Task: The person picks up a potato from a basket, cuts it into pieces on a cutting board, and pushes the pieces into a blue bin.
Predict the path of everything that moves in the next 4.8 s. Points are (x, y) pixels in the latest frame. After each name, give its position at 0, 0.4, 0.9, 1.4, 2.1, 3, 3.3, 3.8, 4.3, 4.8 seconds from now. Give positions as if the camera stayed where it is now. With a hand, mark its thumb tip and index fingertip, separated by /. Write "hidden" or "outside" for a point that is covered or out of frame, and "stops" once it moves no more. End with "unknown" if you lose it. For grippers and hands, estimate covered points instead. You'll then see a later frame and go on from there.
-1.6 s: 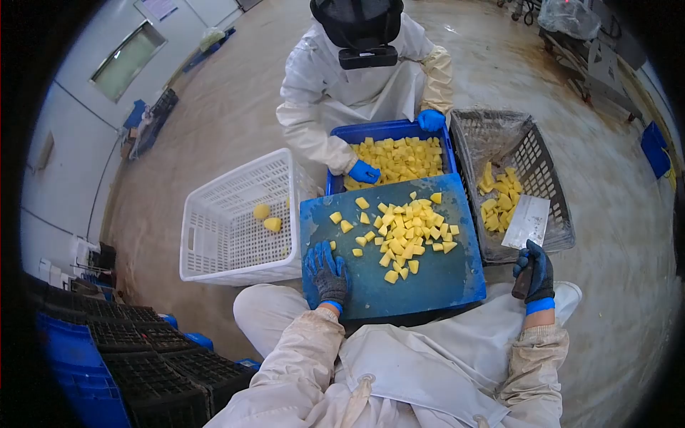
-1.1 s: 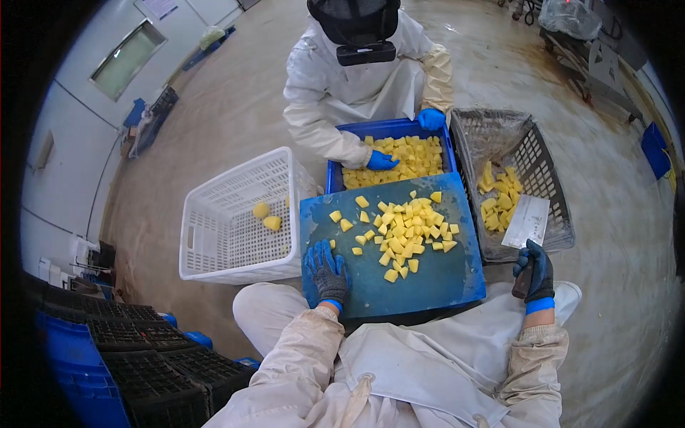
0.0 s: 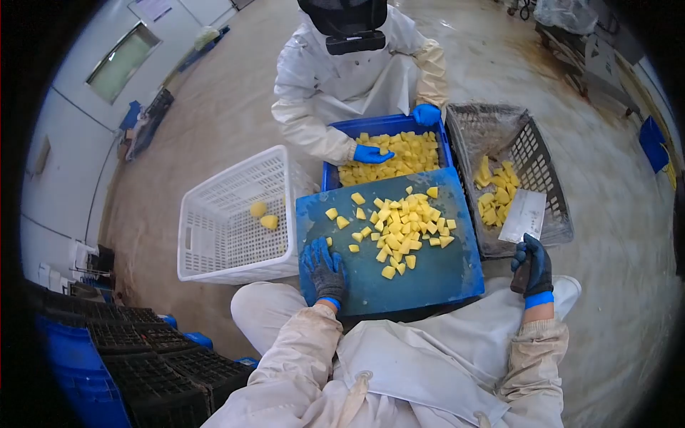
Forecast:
steel cleaver with dark handle: (522, 231) (522, 231) (523, 230) (523, 232) (522, 232) (522, 231) (522, 231) (522, 230) (518, 217) (517, 212)
left hand: (337, 257)/(321, 239) (337, 256)/(322, 239) (337, 256)/(322, 239) (337, 257)/(322, 239) (337, 256)/(322, 239) (337, 256)/(322, 239) (337, 256)/(322, 239) (334, 251)/(319, 234) (389, 167)/(384, 157) (388, 157)/(383, 151)

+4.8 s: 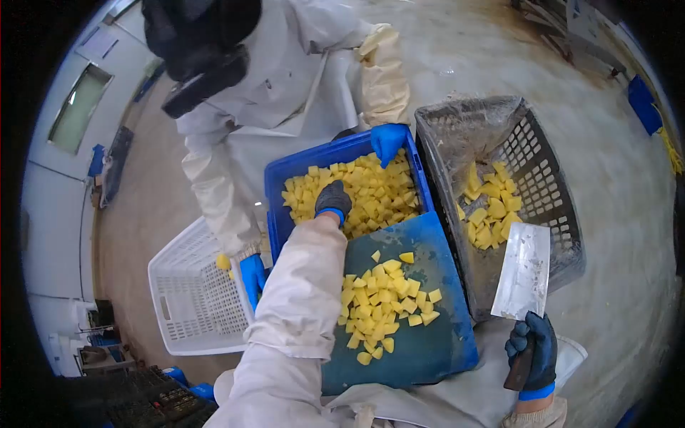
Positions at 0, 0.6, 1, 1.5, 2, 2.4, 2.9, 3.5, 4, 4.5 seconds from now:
steel cleaver with dark handle: (522, 287) (443, 326) (320, 388) (325, 383) (328, 386) (357, 364) (313, 390) (326, 383) (324, 387) (316, 392)
yellow potato chunk: hidden (261, 302) (261, 302) (261, 302) (261, 302) (278, 324) (295, 352) (294, 358) stops
left hand: (347, 194)/(341, 185) (308, 364)/(292, 350) (303, 361)/(286, 349) (302, 363)/(295, 352) (255, 330)/(241, 316) (284, 329)/(272, 317) (297, 356)/(293, 348) (302, 362)/(293, 348) (299, 366)/(289, 356) (295, 364)/(288, 358)
right hand: (532, 317)/(530, 311) (454, 366)/(455, 365) (357, 422)/(358, 409) (365, 412)/(366, 398) (366, 409)/(372, 398) (385, 404)/(392, 396) (351, 423)/(355, 410) (358, 420)/(368, 408) (360, 422)/(369, 413) (356, 425)/(360, 416)

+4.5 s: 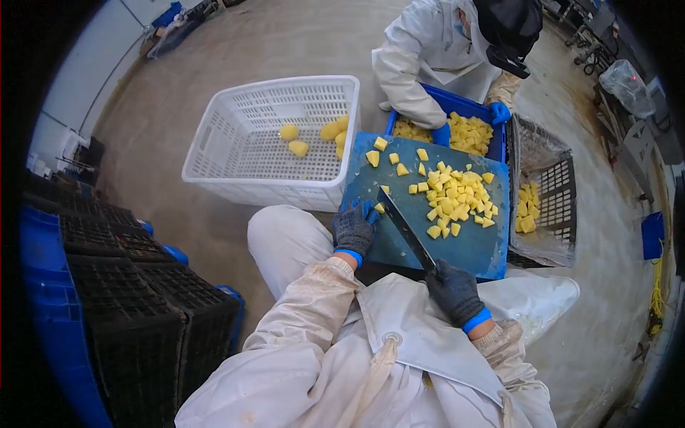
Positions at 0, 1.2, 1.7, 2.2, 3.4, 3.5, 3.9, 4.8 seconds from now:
steel cleaver with dark handle: (407, 230) (441, 228) (440, 234) (434, 231) (419, 225) (404, 224) (445, 208) (421, 213)
yellow potato chunk: (380, 208) (393, 199) (393, 200) (394, 201) (392, 203) (399, 197) (414, 189) hidden
yellow potato chunk: (372, 158) (372, 158) (372, 158) (372, 158) (372, 158) (372, 158) (378, 163) (391, 192)
left hand: (374, 214)/(369, 206) (387, 206)/(384, 194) (386, 220)/(383, 211) (392, 217)/(387, 212) (360, 190)/(355, 182) (355, 177)/(349, 171) (375, 160)/(377, 151) (386, 191)/(388, 180)
right hand: (430, 276)/(434, 270) (450, 276)/(454, 273) (453, 280)/(458, 277) (449, 277)/(454, 274) (438, 262)/(443, 258) (430, 259)/(435, 256) (454, 250)/(457, 249) (428, 254)/(434, 253)

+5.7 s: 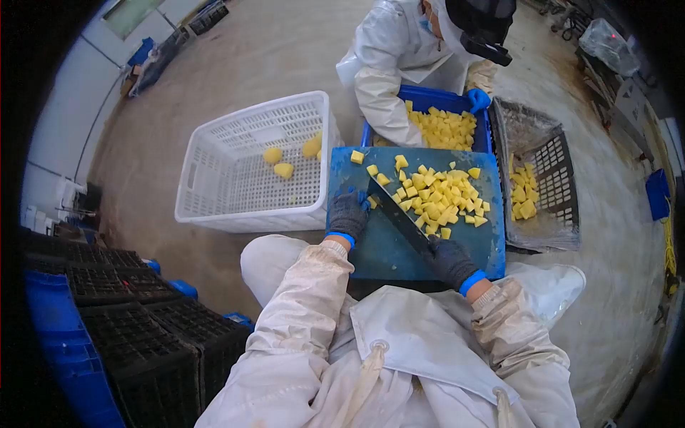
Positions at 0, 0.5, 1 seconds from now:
steel cleaver with dark handle: (400, 218) (413, 213) (420, 239)
left hand: (366, 203)/(363, 195) (341, 175)/(336, 161) (358, 181)/(351, 177)
right hand: (424, 253)/(429, 246) (425, 259)/(430, 256) (441, 277)/(444, 271)

